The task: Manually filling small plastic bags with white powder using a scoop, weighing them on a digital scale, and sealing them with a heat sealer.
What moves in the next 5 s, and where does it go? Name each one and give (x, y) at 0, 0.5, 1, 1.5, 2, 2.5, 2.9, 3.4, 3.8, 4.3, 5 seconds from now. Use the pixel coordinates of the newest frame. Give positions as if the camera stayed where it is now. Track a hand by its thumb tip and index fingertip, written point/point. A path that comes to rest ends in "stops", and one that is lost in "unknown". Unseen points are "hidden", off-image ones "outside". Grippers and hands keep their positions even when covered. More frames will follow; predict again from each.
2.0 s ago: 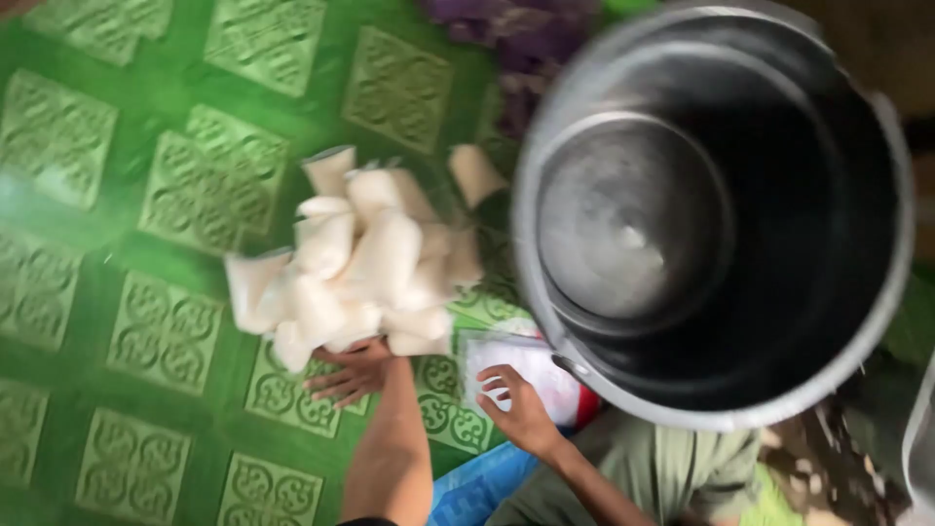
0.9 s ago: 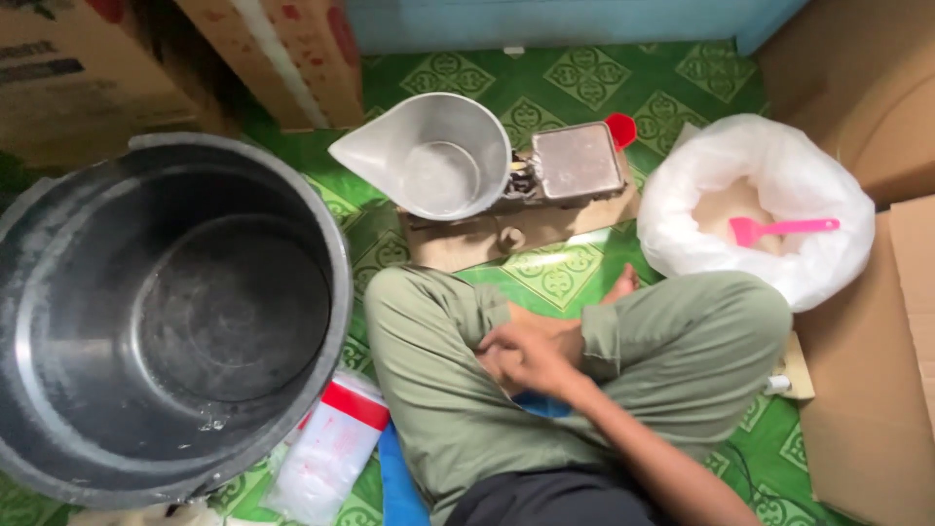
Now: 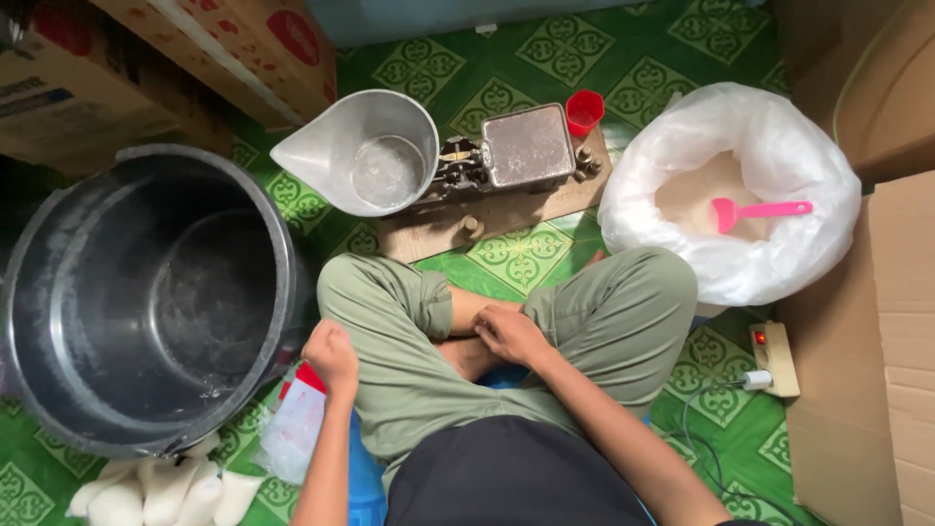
brass scale weight: (586, 159) (586, 159) (586, 159) (586, 159) (586, 158) (612, 168) (556, 141) (540, 142) stops
left hand: (335, 331)/(347, 343) (377, 259)/(381, 266) (382, 247)/(387, 248) (381, 248)/(386, 252) (383, 252)/(389, 252) (385, 255)/(389, 264) stops
right hand: (476, 331)/(480, 327) (491, 272)/(485, 270) (605, 128)/(608, 114) (593, 143)/(598, 126) (595, 136)/(602, 126) (600, 147)/(605, 139) (545, 120)/(549, 111) (521, 122)/(525, 117) (522, 120)/(526, 116) (522, 122)/(527, 117) (519, 122)/(529, 106)

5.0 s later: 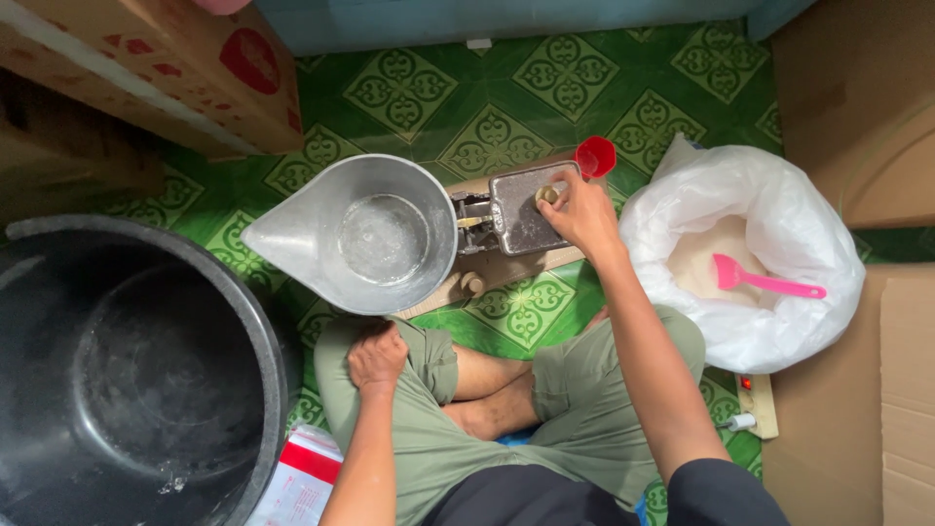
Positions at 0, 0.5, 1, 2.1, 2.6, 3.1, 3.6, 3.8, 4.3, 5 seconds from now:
red-striped pack of plastic bags: (297, 484) (297, 484) (297, 484) (297, 484) (320, 503) outside (385, 462) (392, 448) (402, 427) (399, 421)
left hand: (387, 332)/(391, 345) (389, 330)/(391, 345) (390, 329)/(394, 341) outside outside outside outside (412, 500)/(392, 484) (426, 458)/(414, 430) (408, 485)/(392, 458)
right hand: (543, 207)/(552, 185) (566, 260)/(581, 231) (552, 352)/(552, 357) (536, 362)/(541, 355) (487, 362)/(489, 345) (469, 383)/(466, 368) outside/(364, 465) (421, 521)/(387, 457) (424, 441)/(421, 416) (415, 453)/(420, 442)

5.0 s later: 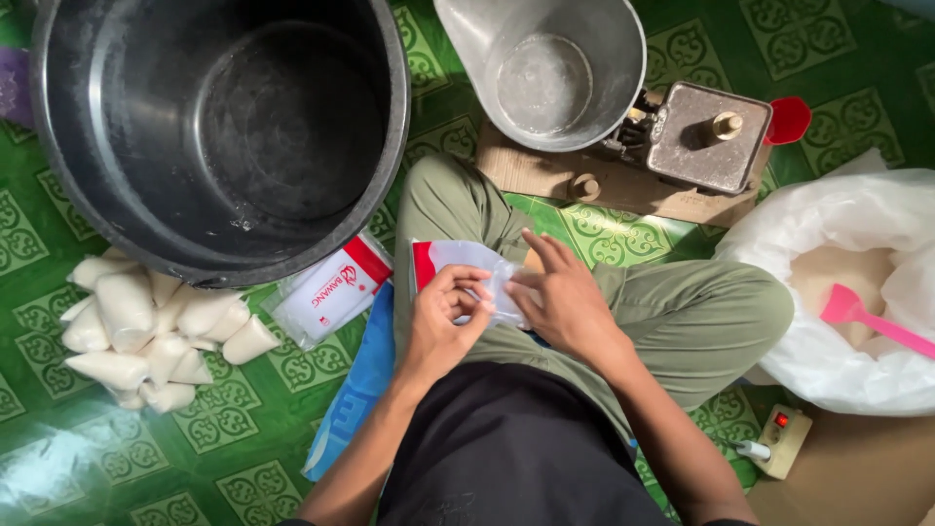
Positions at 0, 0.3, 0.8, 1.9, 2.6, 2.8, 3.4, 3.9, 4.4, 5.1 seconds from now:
red-striped pack of plastic bags: (465, 278) (459, 280) (456, 275) (323, 343) (377, 315) stops
small clear plastic bag: hidden (509, 277) (513, 280) (715, 226) (638, 326) (622, 370) (647, 412) (722, 440) (757, 456) (704, 375)
large white sack of powder: (836, 289) (836, 289) (836, 289) (836, 289) (836, 289) (836, 289) (836, 289) (836, 356) (908, 388) (882, 366)
pink plastic scoop: (877, 323) (877, 323) (877, 323) (877, 323) (877, 323) (877, 323) (877, 323) (877, 323) (877, 323) (907, 386)
left hand: (491, 310)/(488, 279) (495, 309)/(495, 280) (488, 297)/(490, 269) (277, 380)/(281, 347) (674, 360)/(667, 348) (644, 372)/(638, 366) (677, 424)/(675, 415) (775, 471)/(781, 462) (825, 443)/(834, 446) (795, 401)/(794, 403)
right hand: (512, 287)/(513, 285) (510, 286)/(515, 281) (531, 282)/(539, 279) (747, 254)/(767, 237) (629, 371)/(668, 322) (798, 372)/(846, 362) (836, 433)/(842, 445) (799, 509)/(811, 509) (860, 505)/outside outside

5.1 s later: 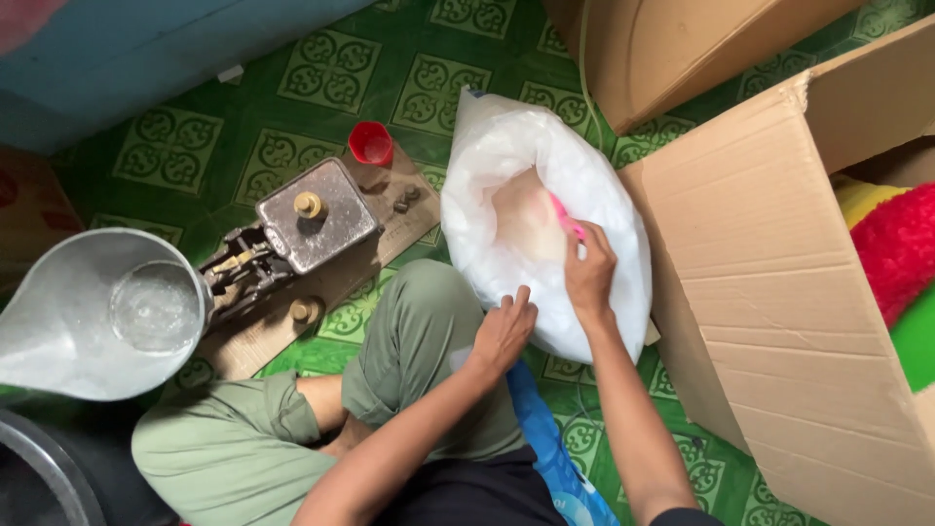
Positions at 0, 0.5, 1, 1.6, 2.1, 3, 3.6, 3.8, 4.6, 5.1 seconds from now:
small clear plastic bag: (462, 359) hidden hidden hidden (350, 390) (313, 354) stops
large white sack of powder: (544, 222) (538, 225) (533, 225) (524, 221) (531, 221) (544, 217) (536, 213) (537, 213) (528, 215) (523, 203)
pink plastic scoop: (567, 219) (558, 218) (546, 199) (548, 222) (539, 219) stops
left hand: (521, 312)/(522, 314) (498, 326)/(503, 325) (496, 333)/(502, 327) (415, 332)/(417, 321) (313, 351)/(294, 330) (524, 298)/(502, 304) (477, 272)/(498, 280) (473, 275)/(495, 291) (483, 159)/(432, 151) (442, 129)/(434, 138)
right hand: (568, 229)/(564, 220) (556, 228)/(550, 226) (549, 204)/(542, 203) (559, 224)/(551, 229) (602, 267)/(645, 247) (606, 280)/(605, 277) (612, 295)/(624, 289) (628, 288)/(643, 283) (550, 174)/(576, 143) (576, 127)/(577, 137)

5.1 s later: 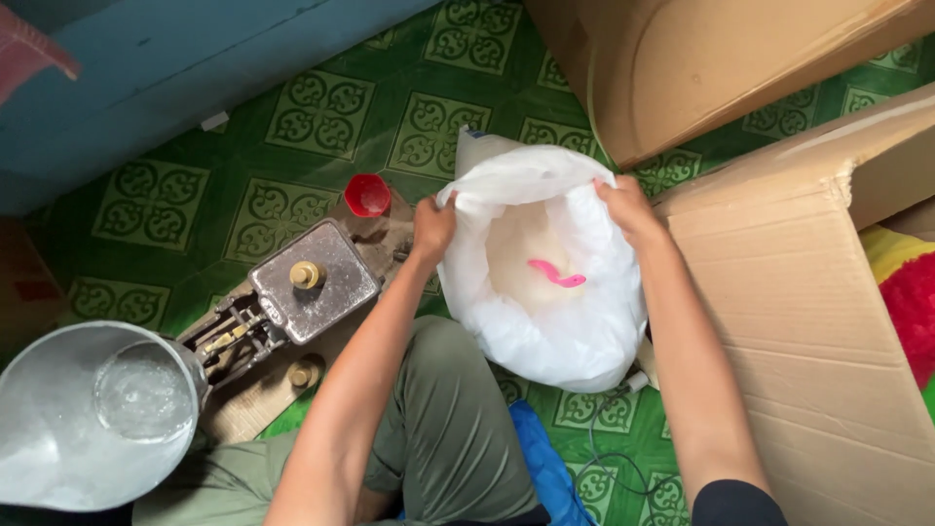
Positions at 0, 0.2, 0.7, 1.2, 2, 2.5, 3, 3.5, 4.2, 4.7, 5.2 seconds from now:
left hand: (453, 193)/(444, 199) (458, 182)/(445, 195) (460, 181)/(446, 195) (474, 183)/(467, 186) (477, 191)/(443, 186) (463, 267)/(435, 255) (466, 276)/(436, 254) (538, 365)/(534, 310) (547, 323)/(532, 321) (560, 328)/(549, 314) (559, 312)/(548, 274)
right hand: (592, 183)/(592, 189) (587, 176)/(591, 180) (585, 169)/(581, 162) (541, 169)/(531, 152) (542, 154)/(557, 122) (608, 229)/(621, 214) (609, 240)/(604, 239) (582, 326)/(634, 301) (598, 300)/(618, 289) (600, 318)/(581, 323) (646, 351)/(625, 282)

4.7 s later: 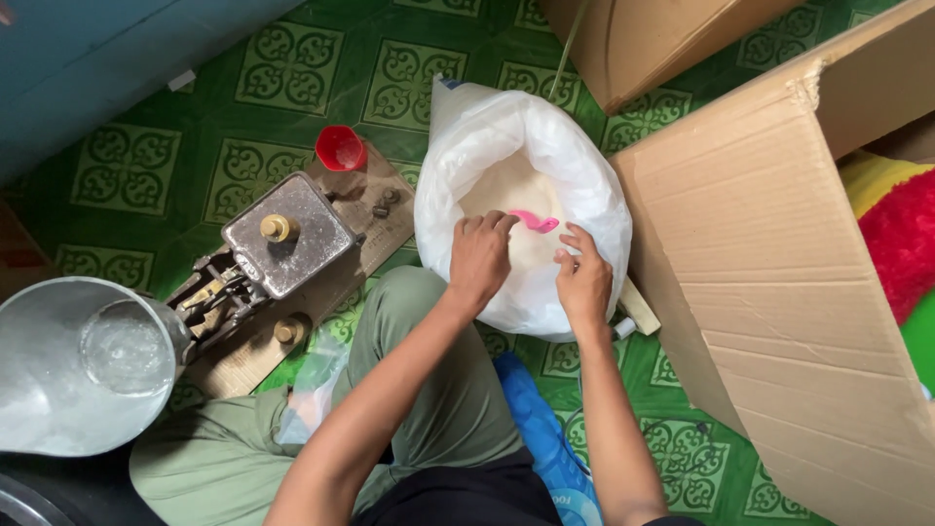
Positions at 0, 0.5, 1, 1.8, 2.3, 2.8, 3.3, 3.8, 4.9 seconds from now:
left hand: (542, 266)/(532, 253) (536, 245)/(528, 208) (583, 271)/(592, 218) (498, 180)/(478, 114) (499, 166)/(482, 98) (479, 175)/(466, 106) (462, 161)/(462, 105) (501, 215)/(528, 180) (582, 228)/(580, 160)
right hand: (580, 251)/(562, 259) (617, 271)/(602, 209) (641, 236)/(599, 180) (485, 304)/(494, 279) (503, 313)/(499, 288) (546, 170)/(566, 107) (609, 127)/(598, 101) (575, 183)/(574, 179) (695, 202)/(635, 130)

